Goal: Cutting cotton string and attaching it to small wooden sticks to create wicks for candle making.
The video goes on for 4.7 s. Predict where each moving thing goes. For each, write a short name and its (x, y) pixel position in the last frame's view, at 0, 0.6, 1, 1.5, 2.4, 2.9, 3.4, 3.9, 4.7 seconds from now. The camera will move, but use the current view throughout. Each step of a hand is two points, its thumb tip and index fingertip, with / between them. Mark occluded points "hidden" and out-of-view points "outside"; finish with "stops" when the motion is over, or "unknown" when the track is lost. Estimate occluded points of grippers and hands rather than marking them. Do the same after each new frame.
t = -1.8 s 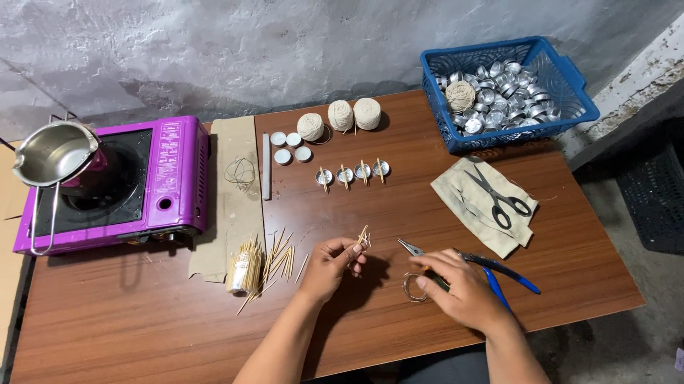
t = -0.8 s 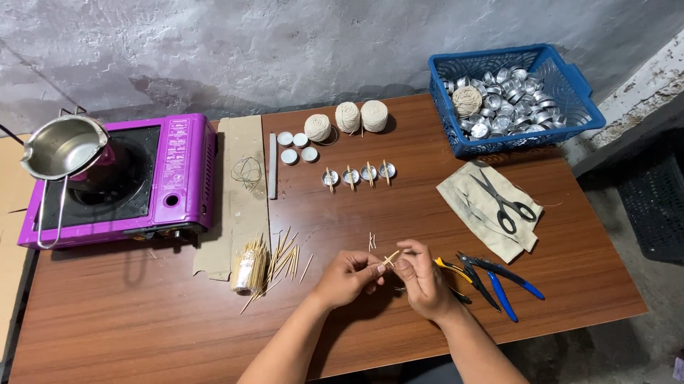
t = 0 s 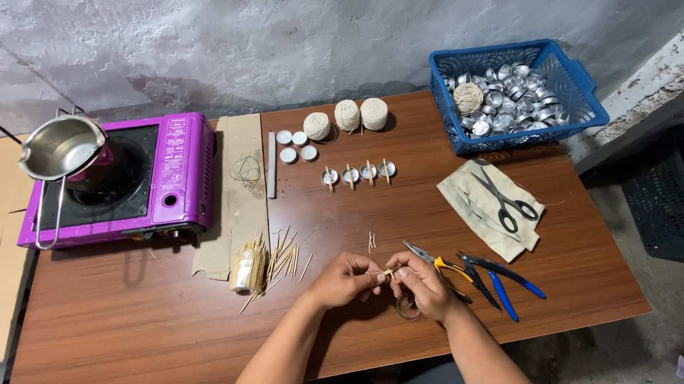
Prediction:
small wooden sticks clamping a wick: (386, 274) (391, 270) (390, 270) (387, 271) (387, 272) (390, 272) (390, 271) (391, 275) (378, 259)
coil of thin wire: (408, 306) (384, 308) (393, 299) hidden hidden (400, 302) (400, 303) (400, 302) (400, 295)
left hand: (386, 277)/(384, 286) (385, 275)/(381, 288) (384, 275)/(376, 290) (378, 275)/(381, 282) (378, 277)/(380, 281) (380, 277)/(383, 283) (380, 278)/(383, 281) (381, 281)/(385, 283) (373, 266)/(375, 271)
right hand: (399, 271)/(386, 270) (382, 280)/(389, 270) (387, 280)/(383, 265) (385, 280)/(377, 265) (386, 278)/(380, 270) (393, 275)/(389, 284) (394, 273)/(388, 267) (394, 275)/(392, 278) (395, 270)/(398, 270)

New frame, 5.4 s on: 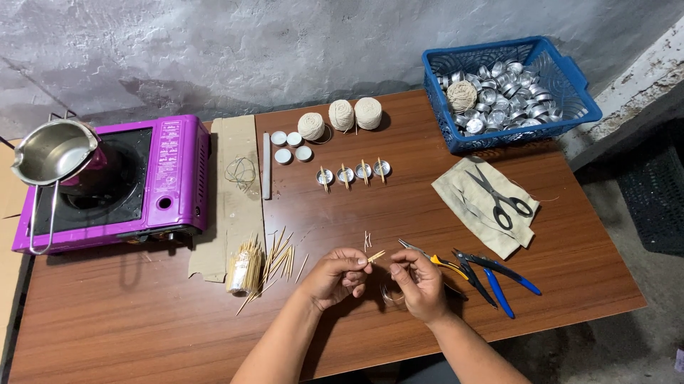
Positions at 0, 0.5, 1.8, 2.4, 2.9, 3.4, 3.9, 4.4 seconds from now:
right hand: (393, 268)/(390, 262) (396, 266)/(389, 262) (390, 265)/(380, 256) (385, 266)/(379, 264) (389, 264)/(381, 263) (391, 265)/(385, 270) (386, 270)/(379, 279) (391, 269)/(383, 274)

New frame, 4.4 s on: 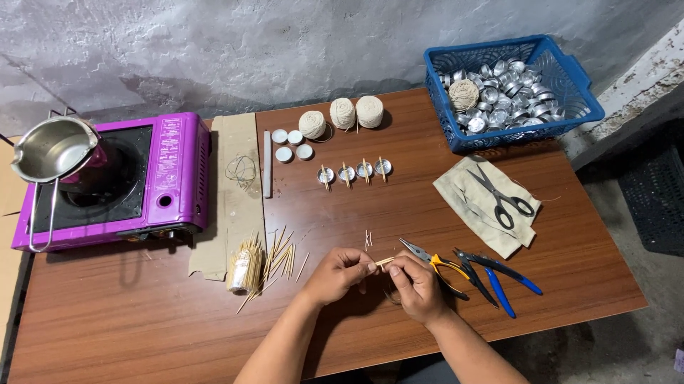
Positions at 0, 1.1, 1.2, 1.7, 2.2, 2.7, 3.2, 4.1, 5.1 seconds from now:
right hand: (393, 268)/(384, 273) (386, 274)/(379, 262) (387, 273)/(380, 263) (389, 269)/(379, 262) (392, 264)/(379, 265) (387, 267)/(378, 259) (386, 267)/(380, 255) (388, 270)/(380, 264) (393, 274)/(396, 282)

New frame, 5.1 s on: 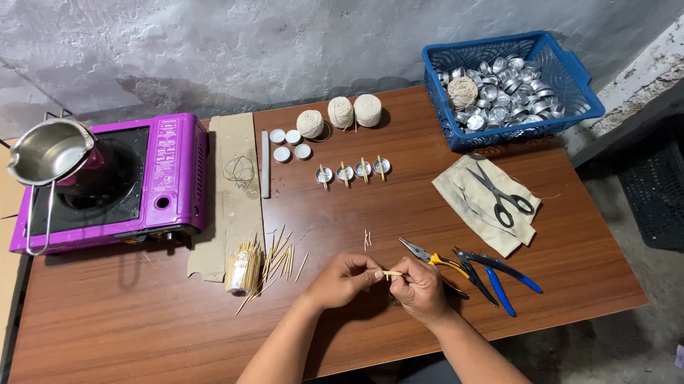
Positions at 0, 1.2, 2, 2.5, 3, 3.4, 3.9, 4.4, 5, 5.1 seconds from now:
small wooden sticks clamping a wick: (388, 273) (385, 261) (384, 260) (384, 260) (384, 262) (386, 265) (381, 259) stops
coil of thin wire: (398, 300) (394, 296) (394, 298) (394, 302) (394, 298) (394, 294) (397, 290) (399, 287) stops
left hand: (382, 275)/(382, 282) (376, 263)/(379, 271) (375, 262)/(377, 269) (375, 262)/(378, 270) (375, 264)/(377, 271) (378, 267)/(379, 273) (372, 262)/(374, 269) stops
right hand: (392, 274)/(395, 282) (394, 267)/(388, 261) (397, 263)/(390, 258) (390, 265)/(381, 271) (388, 266)/(384, 259) (390, 268)/(385, 267) (397, 265)/(392, 255) (522, 207)/(517, 190) (512, 211)/(512, 193) (499, 217)/(505, 194)

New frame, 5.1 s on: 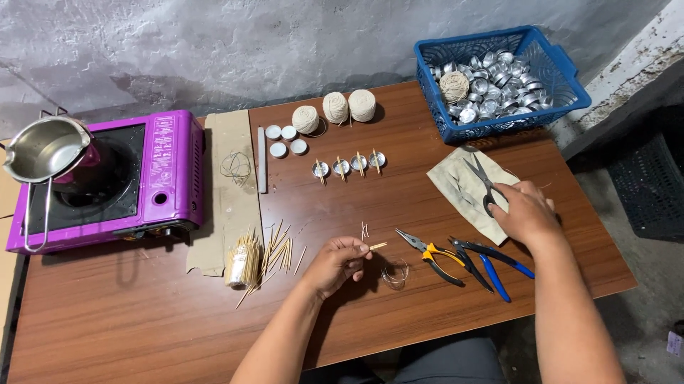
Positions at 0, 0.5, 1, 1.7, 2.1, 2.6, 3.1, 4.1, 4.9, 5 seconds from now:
black-handled scissors: (488, 183) (510, 177) (409, 307) (395, 295) (394, 294) (389, 293) (464, 236) (479, 204) stops
right hand: (490, 205)/(495, 184) (513, 203)/(517, 179) (428, 342)/(399, 324) (401, 315)/(385, 305) (396, 317)/(385, 306) (393, 322)/(384, 308) (463, 269)/(455, 250) (387, 255)/(384, 241) (384, 254)/(381, 248) (383, 254)/(381, 249)

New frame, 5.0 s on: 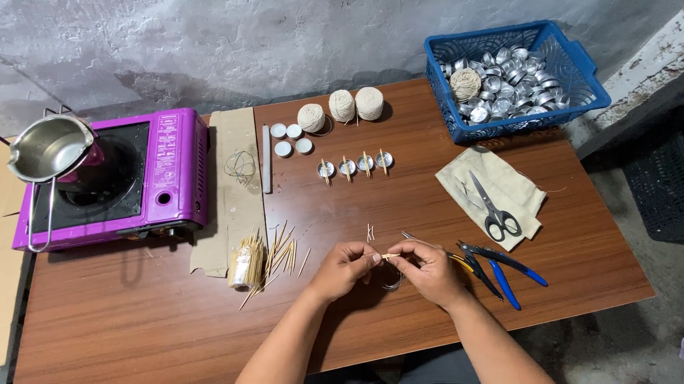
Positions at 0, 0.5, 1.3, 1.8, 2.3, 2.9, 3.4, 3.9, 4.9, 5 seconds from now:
small wooden sticks clamping a wick: (388, 256) (388, 256) (394, 259) (390, 256) (382, 250) (373, 243) (372, 243) (371, 243) (371, 256) (370, 255)
yellow and black needle-nose pliers: (446, 256) (446, 256) (446, 256) (446, 256) (446, 256) (446, 256) (446, 256) (438, 262) (419, 275) (417, 278)
left hand: (379, 257)/(377, 263) (379, 257)/(376, 265) (387, 262)/(389, 260) (382, 256)/(383, 258) (375, 254)/(377, 258) (367, 248)/(368, 252) (367, 248)/(367, 253) (364, 247)/(366, 252) (366, 261)/(366, 263) (366, 260)/(366, 264)
right hand: (390, 259)/(388, 254) (390, 254)/(385, 254) (397, 258)/(395, 264) (396, 259)/(390, 249) (389, 272)/(385, 264) (397, 275)/(382, 262) (403, 286)/(403, 253) (437, 272)/(435, 247) (419, 284)/(420, 273) (418, 285)/(420, 277)

